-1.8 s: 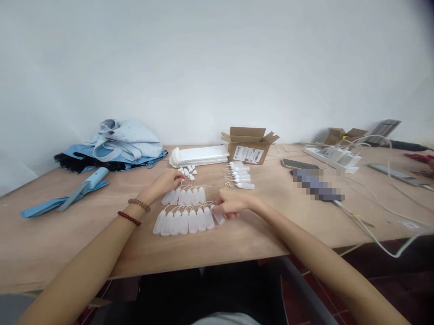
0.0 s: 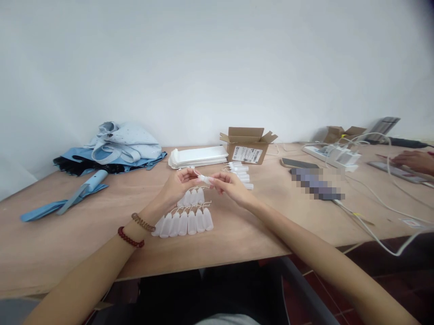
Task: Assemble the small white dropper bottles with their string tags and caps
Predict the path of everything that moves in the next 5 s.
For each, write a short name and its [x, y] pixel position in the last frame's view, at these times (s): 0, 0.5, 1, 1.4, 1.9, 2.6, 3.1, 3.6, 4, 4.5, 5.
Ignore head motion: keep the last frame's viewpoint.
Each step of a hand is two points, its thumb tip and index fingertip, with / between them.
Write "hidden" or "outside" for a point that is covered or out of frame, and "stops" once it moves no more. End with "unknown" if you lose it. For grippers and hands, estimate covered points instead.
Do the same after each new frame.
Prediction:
left hand: [204, 180]/[201, 176] [205, 182]/[202, 181] [203, 179]/[199, 191] [207, 185]/[205, 184] [204, 179]/[204, 189] [205, 179]/[204, 192] [207, 182]/[208, 190] [208, 186]/[208, 188] [205, 179]/[203, 192] stops
right hand: [210, 180]/[209, 182] [211, 176]/[213, 186] [211, 177]/[212, 188] [212, 174]/[213, 189] [212, 174]/[212, 188] [213, 173]/[214, 187] [213, 171]/[213, 185] [212, 173]/[212, 186] [210, 177]/[210, 181] [211, 180]/[209, 178] [211, 181]/[208, 180]

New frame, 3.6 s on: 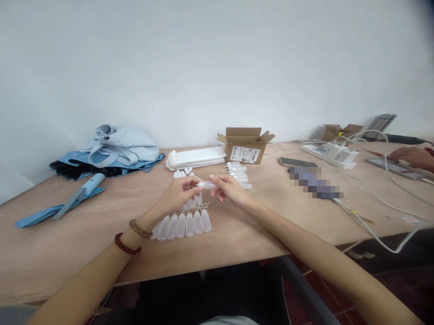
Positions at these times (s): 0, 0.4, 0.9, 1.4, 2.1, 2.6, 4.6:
small white dropper bottle with string: [209, 185] [205, 183] [205, 180] [207, 182] [205, 181] [206, 185] [237, 167]
small white cap: [201, 185] [198, 183] [197, 181] [198, 183] [198, 181] [200, 185] [229, 166]
left hand: [205, 187]/[205, 189] [202, 181]/[200, 193] [200, 177]/[200, 190] [201, 184]/[199, 191] [199, 179]/[200, 192] [203, 183]/[198, 197] unknown
right hand: [209, 175]/[210, 187] [207, 178]/[207, 182] [209, 181]/[207, 179] [208, 183]/[206, 181] [207, 183]/[205, 179] [206, 186]/[204, 190] [241, 174]/[242, 168]

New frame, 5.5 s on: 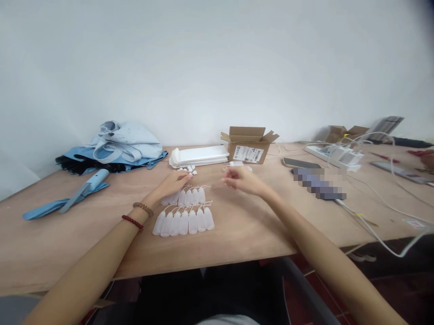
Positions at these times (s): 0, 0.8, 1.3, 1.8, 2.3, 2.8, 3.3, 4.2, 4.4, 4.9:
small white dropper bottle with string: [209, 218] [218, 206] [213, 186] [214, 184] [213, 185] stops
small white cap: hidden [197, 177] [208, 192] [204, 208] [206, 209] [208, 206] [210, 191] [201, 182] stops
left hand: [193, 176]/[192, 183] [200, 182]/[195, 181] [206, 189]/[202, 188] [207, 202]/[209, 202] [210, 205]/[210, 207] [209, 208]/[209, 209] [211, 194]/[209, 196] [203, 184]/[203, 181] [204, 188]/[205, 185] [204, 187]/[210, 181]
right hand: [224, 180]/[227, 183] [215, 205]/[223, 211] [211, 189]/[216, 185] [213, 188]/[217, 184] [212, 189]/[216, 185] [212, 190]/[216, 186] [212, 189]/[216, 185] [211, 190]/[215, 186] stops

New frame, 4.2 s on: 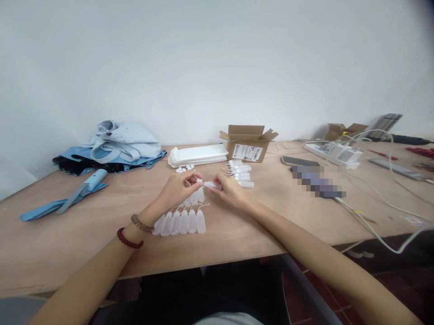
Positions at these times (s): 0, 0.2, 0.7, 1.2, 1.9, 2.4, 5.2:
left hand: [203, 183]/[202, 181] [203, 187]/[204, 184] [204, 186]/[209, 180] [204, 182]/[203, 186] [201, 179]/[195, 193] [204, 183]/[203, 186] [201, 177]/[201, 181]

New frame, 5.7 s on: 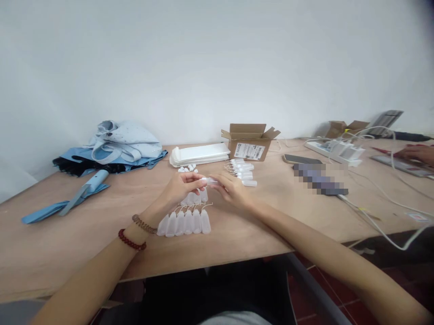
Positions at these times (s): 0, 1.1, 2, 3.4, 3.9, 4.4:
small white dropper bottle with string: [210, 181] [211, 179] [210, 180] [239, 164] [242, 164] hidden
small white cap: [203, 180] [204, 179] [204, 182] [232, 163] [234, 162] hidden
left hand: [208, 183]/[208, 181] [205, 175]/[206, 184] [206, 176]/[206, 190] [191, 169]/[189, 171] [178, 176]/[182, 175] [178, 179]/[188, 178]
right hand: [213, 186]/[207, 178] [212, 185]/[209, 178] [213, 183]/[209, 181] [239, 161]/[239, 164] [246, 170]/[248, 168] [233, 170]/[235, 172]

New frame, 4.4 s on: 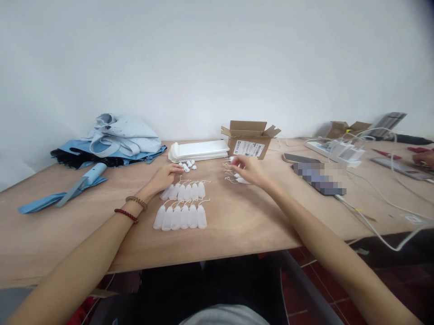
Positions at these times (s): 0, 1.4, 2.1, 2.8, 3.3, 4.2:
small white dropper bottle with string: [201, 218] [216, 173] [206, 180] [208, 186] [208, 184] [211, 181]
left hand: [175, 174]/[186, 174] [184, 170]/[187, 166] [203, 173]/[202, 171] [203, 180]/[203, 182] [204, 177]/[202, 180] [203, 172]/[202, 181]
right hand: [231, 168]/[232, 169] [218, 181]/[212, 182] [213, 188]/[213, 189] [214, 190]/[216, 186] [212, 183]/[217, 181] [213, 176]/[218, 176]

